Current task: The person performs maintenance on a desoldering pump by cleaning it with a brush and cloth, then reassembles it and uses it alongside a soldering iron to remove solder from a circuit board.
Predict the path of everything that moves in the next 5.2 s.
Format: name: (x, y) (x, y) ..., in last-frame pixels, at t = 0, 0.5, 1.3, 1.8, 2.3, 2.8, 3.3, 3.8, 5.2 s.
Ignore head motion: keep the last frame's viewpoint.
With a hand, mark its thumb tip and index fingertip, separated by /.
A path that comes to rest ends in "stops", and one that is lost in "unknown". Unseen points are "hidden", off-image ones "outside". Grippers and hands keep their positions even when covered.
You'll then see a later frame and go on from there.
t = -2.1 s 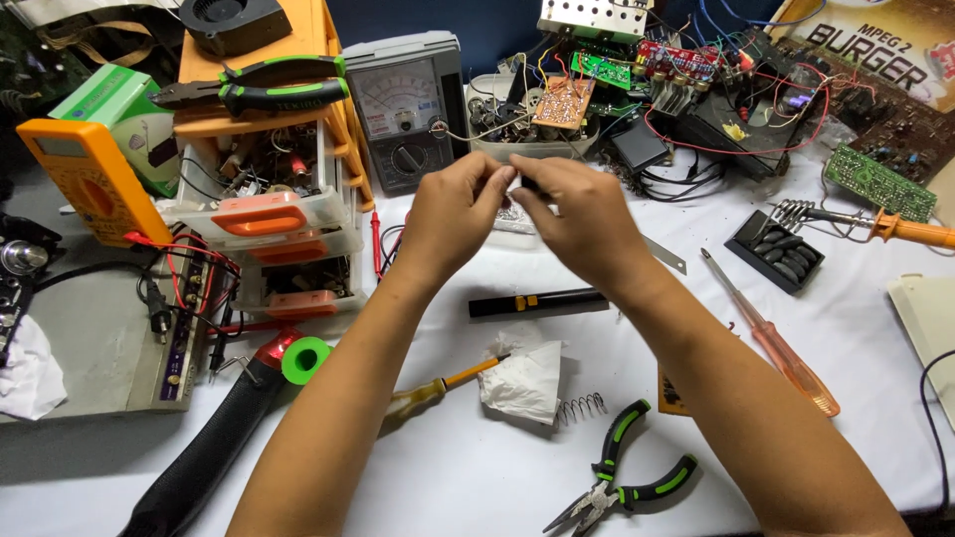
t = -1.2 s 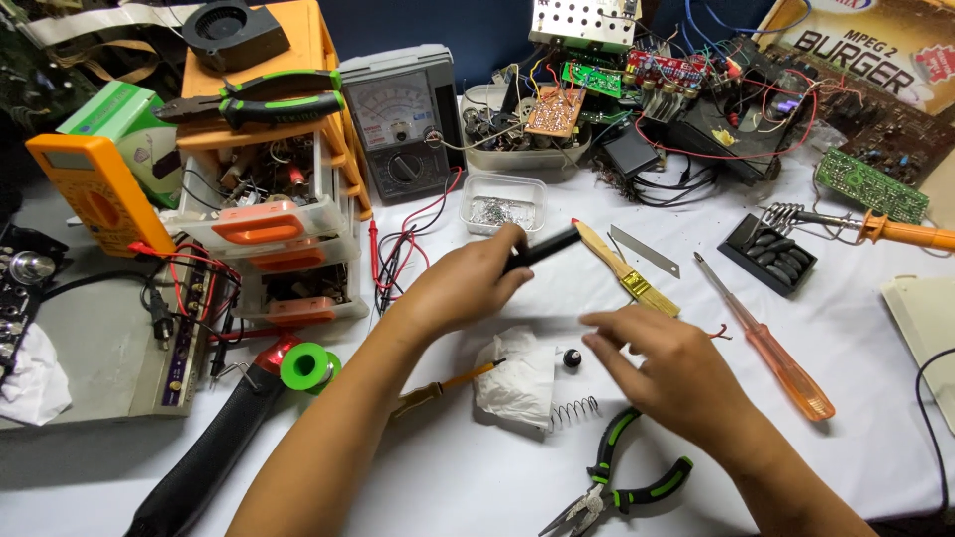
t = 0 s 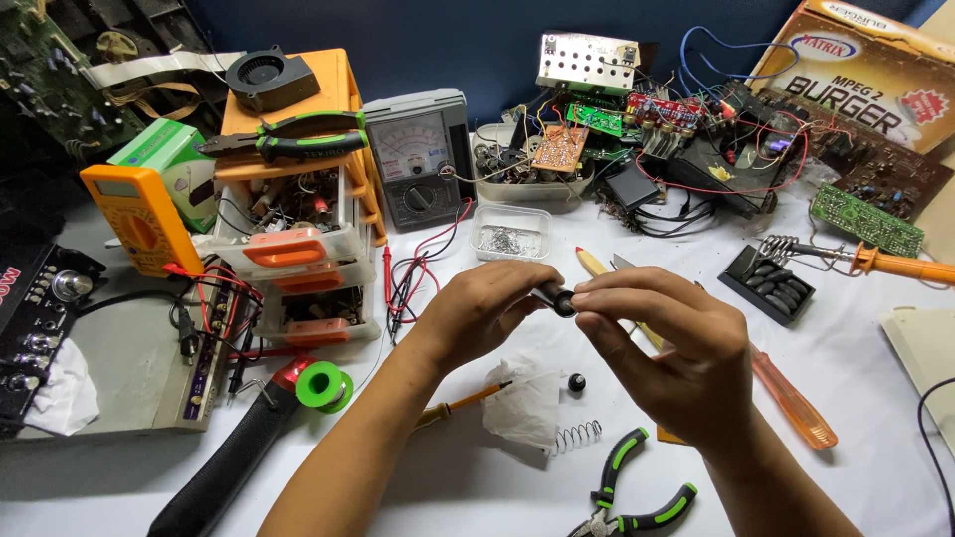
black and yellow desoldering pump: (545, 291) (538, 294) (510, 274) (451, 252) (455, 258) (475, 274) (499, 291) (458, 268) (421, 231)
metal coil spring: (576, 437) (576, 437) (576, 436) (607, 267) (570, 267) (564, 284) hidden hidden hidden
small black pump nozzle cap: (576, 383) (576, 383) (576, 383) (576, 383) (576, 383) (576, 383) (576, 383) (576, 383) (531, 218)
left hand: (545, 301)/(563, 276) (533, 290)/(555, 273) (500, 280)/(522, 257) (497, 272)/(478, 252) (503, 280)/(479, 254) (520, 297)/(506, 269) (537, 318)/(516, 291) (503, 283)/(507, 250) (492, 246)/(478, 216)
right hand: (584, 314)/(572, 306) (557, 319)/(552, 283) (594, 442)/(582, 433) (642, 287)/(646, 266) (603, 283)/(603, 261) (574, 296)/(571, 266) (582, 303)/(561, 281) (580, 311)/(579, 270) (539, 244)/(531, 204)

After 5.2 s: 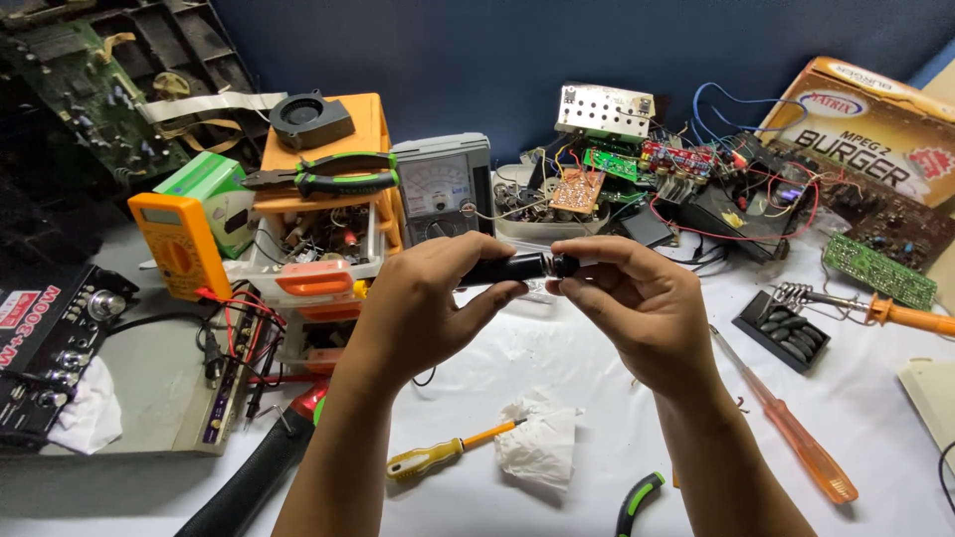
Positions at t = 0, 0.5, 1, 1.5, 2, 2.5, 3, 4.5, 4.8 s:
black and yellow desoldering pump: (460, 274) (454, 285) (458, 289) (458, 291) (458, 286) (460, 282) (461, 276) (463, 279) (474, 289)
small black pump nozzle cap: (563, 265) (561, 278) (561, 282) (563, 285) (572, 291) (573, 292) (572, 291) (578, 299) (583, 297)
left hand: (521, 288)/(508, 259) (519, 296)/(516, 264) (520, 297)/(520, 265) (523, 301)/(520, 270) (529, 298)/(536, 278) (525, 298)/(532, 284) (521, 294)/(527, 282) (529, 288)/(534, 289) (535, 295)/(539, 280)
right hand: (565, 288)/(559, 249) (563, 299)/(564, 255) (565, 306)/(561, 259) (567, 307)/(564, 262) (578, 287)/(573, 279) (582, 289)/(581, 319) (565, 308)/(569, 271) (568, 308)/(569, 279) (568, 302)/(577, 284)

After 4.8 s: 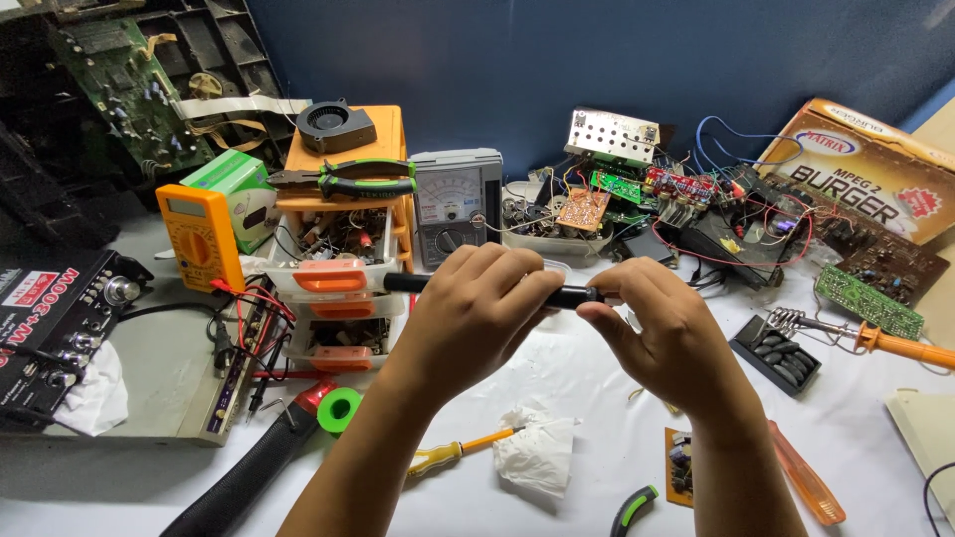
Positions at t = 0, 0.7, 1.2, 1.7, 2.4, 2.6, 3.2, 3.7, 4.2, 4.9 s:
left hand: (547, 298)/(552, 283) (552, 308)/(557, 288) (568, 323)/(564, 275) (557, 311)/(562, 290) (561, 311)/(570, 285) (566, 321)/(568, 285) (553, 303)/(559, 296) (564, 321)/(572, 281) stops
right hand: (579, 305)/(586, 290) (578, 313)/(587, 298) (579, 314)/(584, 286) (580, 314)/(589, 298) (584, 312)/(592, 294) (581, 317)/(590, 296) (578, 320)/(589, 301) (583, 319)/(592, 297) (587, 319)/(597, 305) (582, 322)/(585, 313)

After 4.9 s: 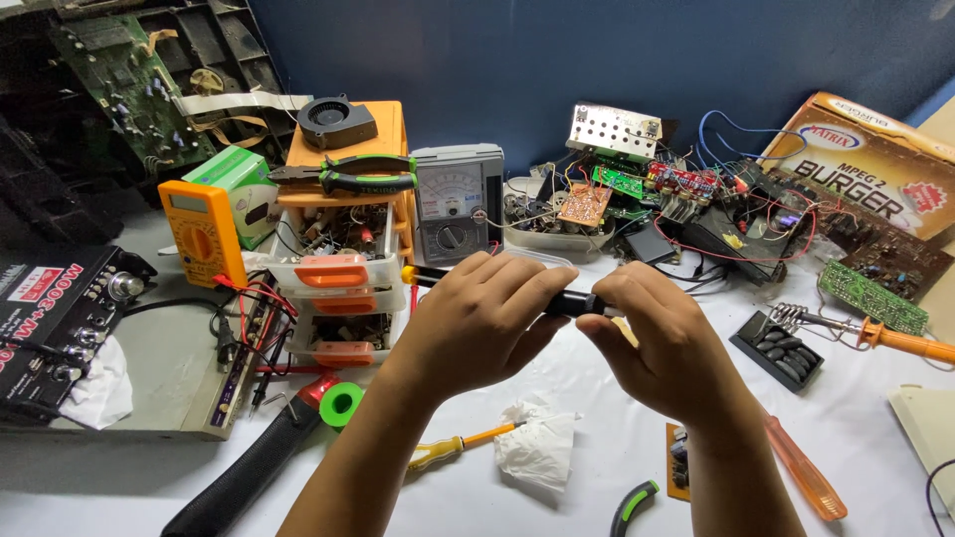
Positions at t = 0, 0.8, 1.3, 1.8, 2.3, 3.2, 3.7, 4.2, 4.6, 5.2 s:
black and yellow desoldering pump: (500, 289) (511, 286) (522, 288) (514, 281) (509, 291) (510, 285) (503, 279) (503, 275) (500, 275) (512, 279)
left hand: (565, 312)/(575, 277) (554, 304)/(565, 284) (561, 303)/(582, 278) (555, 296)/(562, 288) (559, 308)/(574, 282) (550, 303)/(564, 275) (552, 286)/(557, 287) (547, 290)/(562, 272) (547, 283)/(561, 277) (553, 295)/(568, 271)
right hand: (582, 316)/(585, 307) (578, 312)/(589, 317) (584, 308)/(592, 307) (583, 314)/(589, 317) (588, 308)/(590, 307) (593, 307)/(597, 303) (601, 304)/(598, 312) (585, 308)/(591, 306) (597, 303)/(594, 308) (587, 305)/(593, 304)

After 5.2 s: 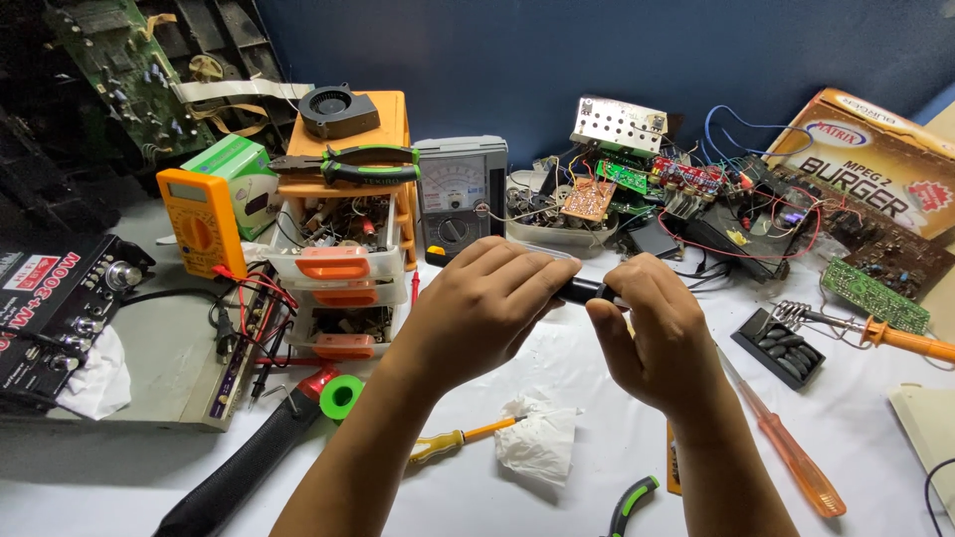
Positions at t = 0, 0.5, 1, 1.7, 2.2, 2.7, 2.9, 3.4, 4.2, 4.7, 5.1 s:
black and yellow desoldering pump: (515, 274) (510, 266) (511, 266) (495, 245) (502, 214) (458, 248) (458, 248) (456, 248) (433, 239) (463, 240) (459, 235)
small black pump nozzle cap: (609, 294) (604, 287) (601, 293) (591, 293) (593, 271) (547, 292) (549, 293) (548, 294) (506, 325) (500, 336) (500, 337)
left hand: (556, 291)/(572, 267) (560, 279)/(567, 263) (554, 286)/(564, 271) (546, 267)/(557, 263) (388, 200)/(458, 158) (385, 218)/(434, 244) (416, 227)/(437, 220) (422, 229)/(427, 218) (370, 196)/(426, 208) (431, 207)/(470, 189) (422, 206)/(466, 192)
right hand: (591, 301)/(596, 300) (591, 294)/(595, 295) (578, 302)/(593, 301) (574, 292)/(581, 296) (572, 279)/(563, 256) (528, 302)/(521, 282) (531, 298)/(525, 275) (531, 300)/(525, 276) (512, 342)/(495, 299) (504, 352)/(494, 312) (504, 351)/(491, 315)

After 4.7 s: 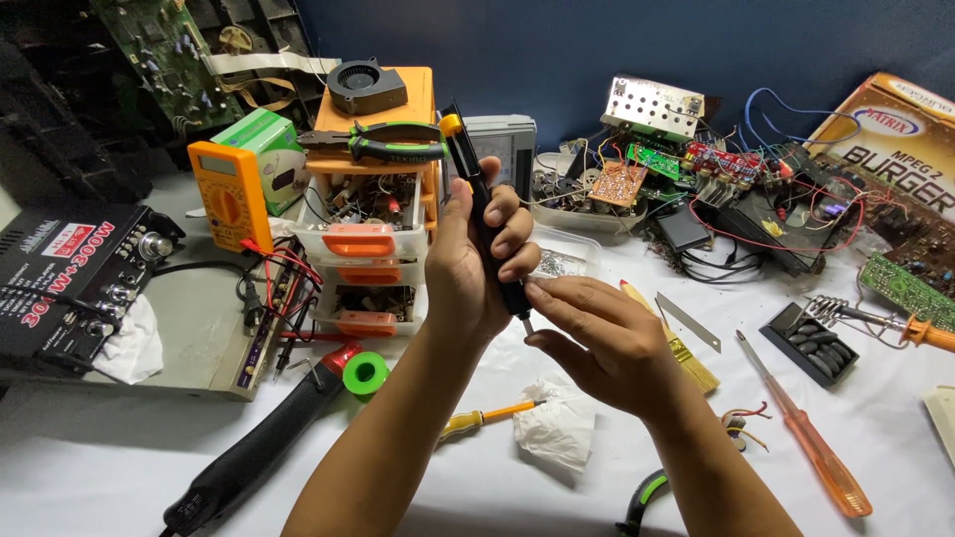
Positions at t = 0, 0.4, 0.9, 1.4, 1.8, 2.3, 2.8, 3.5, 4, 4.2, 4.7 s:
black and yellow desoldering pump: (489, 218) (486, 212) (455, 224) (475, 238) (499, 219) (491, 217) (491, 217) (507, 199) (476, 229) (474, 232) (515, 210)
small black pump nozzle cap: (524, 316) (523, 317) (545, 297) (558, 303) (551, 309) (516, 321) (517, 323) (551, 296) (558, 294) (561, 294) (625, 246)
left hand: (458, 183)/(499, 165) (450, 182)/(494, 169) (347, 162)/(446, 208) (421, 196)/(451, 214) (469, 188)/(518, 177) (464, 186)/(507, 183) (470, 189)/(504, 193) (483, 190)/(523, 164) (380, 175)/(455, 211) (433, 197)/(453, 192) (465, 192)/(500, 174)
right hand: (528, 332)/(521, 290) (528, 330)/(517, 294) (548, 301)/(530, 284) (543, 301)/(531, 262) (530, 311)/(536, 265) (516, 336)/(515, 296) (518, 339)/(513, 301) (545, 307)/(543, 249) (549, 300)/(541, 265) (554, 302)/(543, 268) (608, 260)/(627, 225)

